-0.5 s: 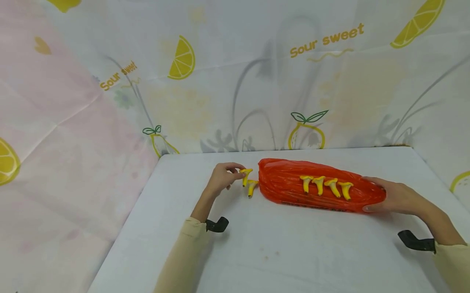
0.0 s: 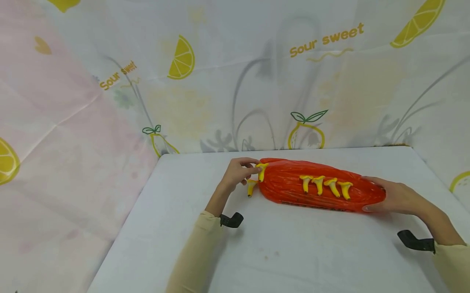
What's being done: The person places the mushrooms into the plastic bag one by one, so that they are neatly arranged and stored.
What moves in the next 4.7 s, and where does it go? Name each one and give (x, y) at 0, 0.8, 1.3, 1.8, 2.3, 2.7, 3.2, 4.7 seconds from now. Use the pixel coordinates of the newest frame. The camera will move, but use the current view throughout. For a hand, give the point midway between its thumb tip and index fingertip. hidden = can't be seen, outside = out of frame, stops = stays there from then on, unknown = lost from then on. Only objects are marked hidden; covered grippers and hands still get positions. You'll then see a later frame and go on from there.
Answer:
small yellow mushroom: (262, 170) (289, 173) (295, 177) stops
left hand: (257, 167) (286, 169) (292, 173) (294, 175) (287, 173) (275, 174) (257, 176) (249, 174)

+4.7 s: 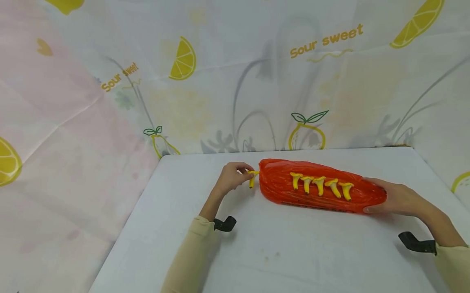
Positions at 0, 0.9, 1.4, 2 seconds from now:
small yellow mushroom: (253, 178) (281, 171) (289, 172) (287, 176)
left hand: (250, 174) (277, 166) (286, 168) (286, 172)

